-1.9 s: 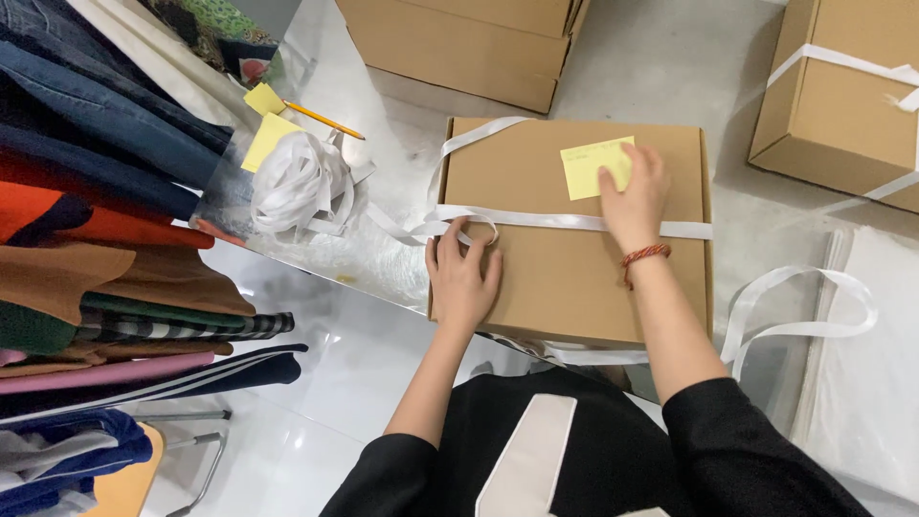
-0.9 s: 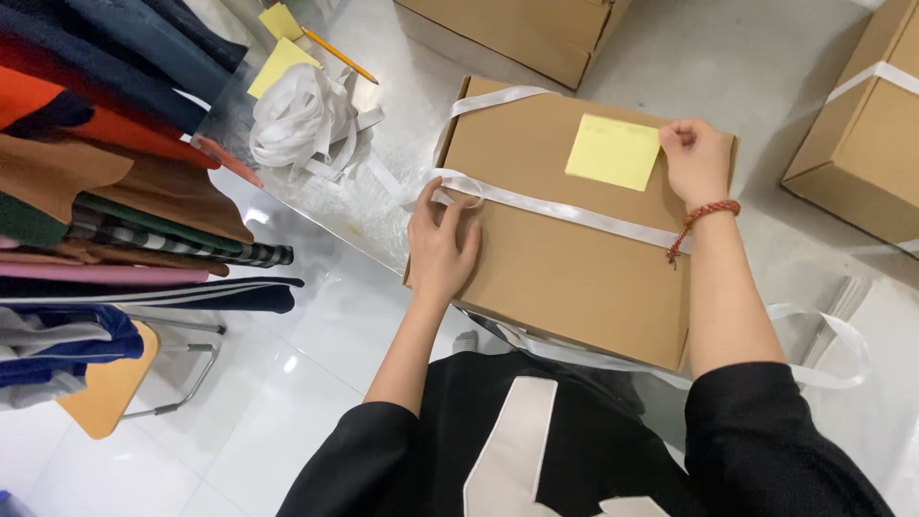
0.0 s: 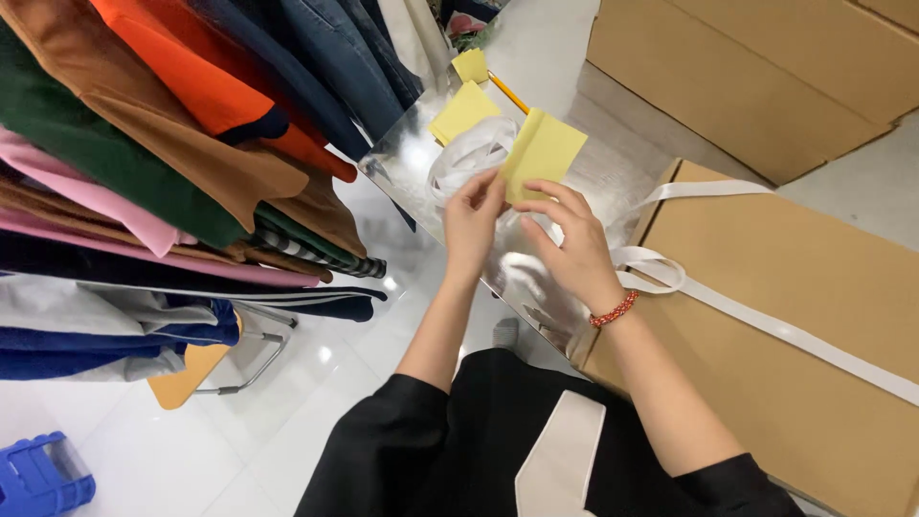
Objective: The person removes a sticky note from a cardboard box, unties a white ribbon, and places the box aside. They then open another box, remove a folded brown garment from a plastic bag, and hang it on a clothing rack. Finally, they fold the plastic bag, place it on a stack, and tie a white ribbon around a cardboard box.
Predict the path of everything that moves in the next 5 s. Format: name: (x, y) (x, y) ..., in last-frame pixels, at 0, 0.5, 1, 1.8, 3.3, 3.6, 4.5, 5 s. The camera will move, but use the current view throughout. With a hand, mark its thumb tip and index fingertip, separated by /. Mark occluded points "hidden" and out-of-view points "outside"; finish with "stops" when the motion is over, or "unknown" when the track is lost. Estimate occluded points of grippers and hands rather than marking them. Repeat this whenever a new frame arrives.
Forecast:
yellow sticky note: (543, 154) (454, 93) (474, 117) (462, 118) stops
brown cardboard box with hinged lid: (768, 330) (768, 330) (768, 330) (768, 330) (847, 421) (806, 447) outside outside
long white ribbon: (761, 323) (761, 323) (761, 323) (771, 332) (864, 408) (886, 413) (651, 342) (659, 334)
left hand: (507, 178)/(504, 166) (424, 89)/(427, 81) (444, 127)/(445, 120) (583, 205)/(590, 193) (705, 502)/(660, 506) (855, 470)/(826, 414) (610, 216)/(614, 223) (682, 358)/(667, 351)
right hand: (524, 219)/(516, 208) (553, 181)/(545, 173) (552, 184)/(546, 176) (820, 351)/(814, 341) outside/(860, 513) outside outside outside

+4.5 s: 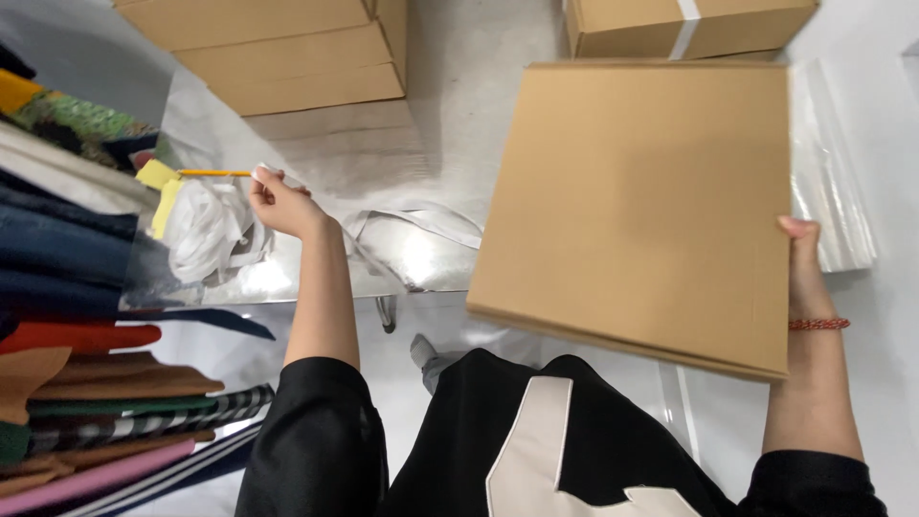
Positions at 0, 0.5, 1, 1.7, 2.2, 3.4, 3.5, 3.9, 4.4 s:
brown cardboard box with hinged lid: (639, 218) (601, 125) (502, 150) (442, 212) stops
long white ribbon: (388, 230) (421, 231) (364, 299) (471, 362) (348, 450) outside outside outside outside
left hand: (256, 171)/(273, 176) (429, 227)/(427, 233) (375, 340)/(375, 341) (364, 365)/(369, 366) (203, 450)/(216, 448) outside outside outside outside
right hand: (788, 218)/(783, 223) (662, 145)/(662, 151) (538, 165)/(575, 179) (586, 224)/(593, 209) (463, 398)/(479, 354) outside outside outside outside/(195, 514)

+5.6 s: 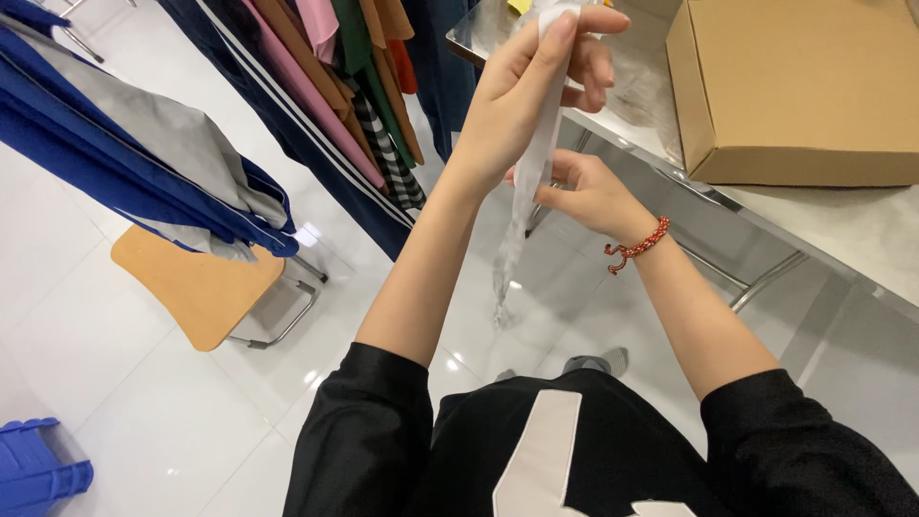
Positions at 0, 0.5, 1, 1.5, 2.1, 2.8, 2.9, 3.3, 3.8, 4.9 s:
long white ribbon: (536, 151) (538, 134) (573, 131) (597, 128) (579, 123) (580, 153) (572, 138) (527, 145) (555, 140) (537, 160)
left hand: (566, 23)/(622, 28) (534, 16)/(592, 16) (509, 79)/(567, 90) (581, 173)/(581, 171) (603, 202)/(611, 145) (623, 177)/(640, 192) (614, 143)/(639, 142) (529, 66)/(570, 60) (482, 116)/(559, 118) (506, 102)/(537, 98)
right hand: (520, 185)/(512, 181) (569, 163)/(524, 194) (582, 147)/(556, 146) (597, 89)/(571, 92) (578, 85)/(550, 94) (567, 114)/(539, 130) (565, 130)/(549, 151) (537, 198)/(516, 215) (560, 153)/(546, 167) (557, 182)/(547, 220)

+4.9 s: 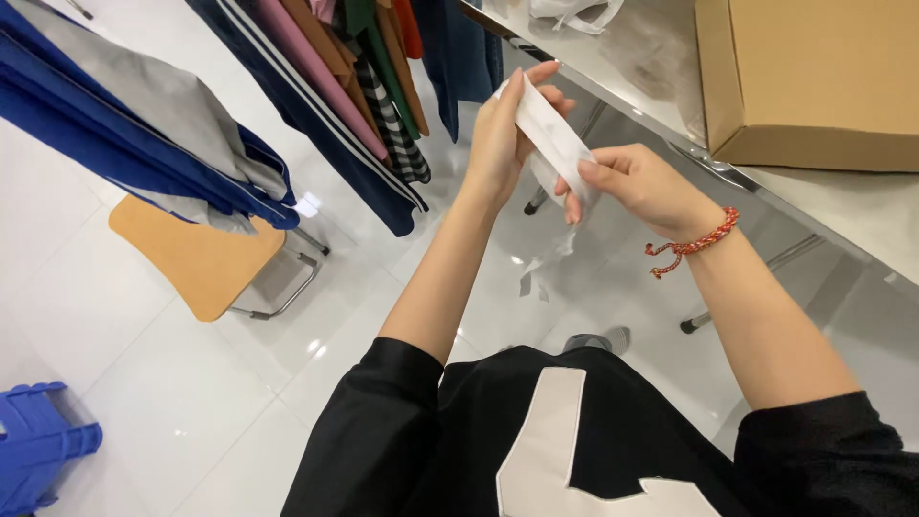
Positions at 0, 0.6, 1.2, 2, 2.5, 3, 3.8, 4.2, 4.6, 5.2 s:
long white ribbon: (553, 136) (595, 158) (615, 149) (586, 135) (578, 136) (552, 155) (558, 143) (565, 77) outside (610, 9)
left hand: (521, 71)/(555, 67) (589, 206)/(591, 191) (634, 191)/(667, 196) (613, 84)/(648, 58) (605, 91)/(653, 86) (533, 89)/(561, 69) (571, 202)/(564, 187) (561, 125)/(552, 129) (607, 37)/(611, 19) (594, 46)/(607, 26)
right hand: (574, 162)/(560, 202) (599, 117)/(575, 126) (602, 99)/(575, 95) (583, 163)/(566, 163) (592, 157)/(552, 159) (551, 206)/(537, 208) (564, 99)/(543, 99) (574, 71)/(578, 80) outside (619, 27)/(622, 5)

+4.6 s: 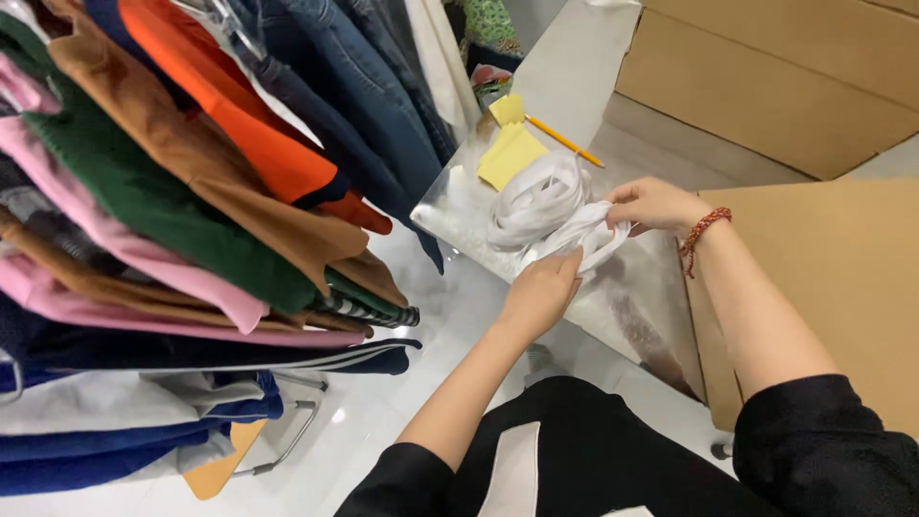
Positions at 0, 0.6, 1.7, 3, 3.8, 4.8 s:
brown cardboard box with hinged lid: (826, 294) (826, 294) (826, 294) (844, 318) (860, 258) (895, 300)
long white ribbon: (582, 238) (577, 220) (576, 230) stops
left hand: (574, 283)/(576, 261) (564, 263)/(576, 244) (729, 425)/(689, 395) outside/(916, 428) (869, 225)/(843, 167) (773, 382)/(727, 303)
right hand: (605, 224)/(598, 220) (593, 216)/(593, 186) (887, 498)/(891, 472) outside outside outside

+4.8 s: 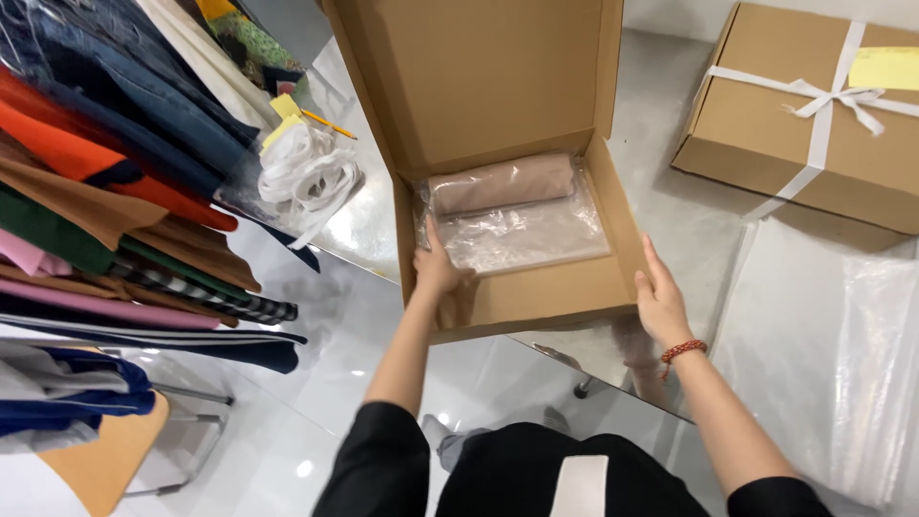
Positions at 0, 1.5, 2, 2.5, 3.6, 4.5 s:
brown cardboard box with hinged lid: (505, 187) (479, 266) stops
clear plastic bag containing a brown garment: (510, 218) (482, 178) (493, 252) (501, 335) (464, 363) (508, 357)
left hand: (474, 273)/(424, 217) (391, 186)/(388, 168) (394, 253)/(376, 224) (421, 408)/(428, 410) (415, 445)/(406, 472) (453, 441)/(443, 434)
right hand: (642, 273)/(644, 232) (623, 171)/(632, 176) (643, 220)/(646, 205) (638, 423)/(637, 417) (463, 445)/(449, 462) (648, 469)/(626, 481)

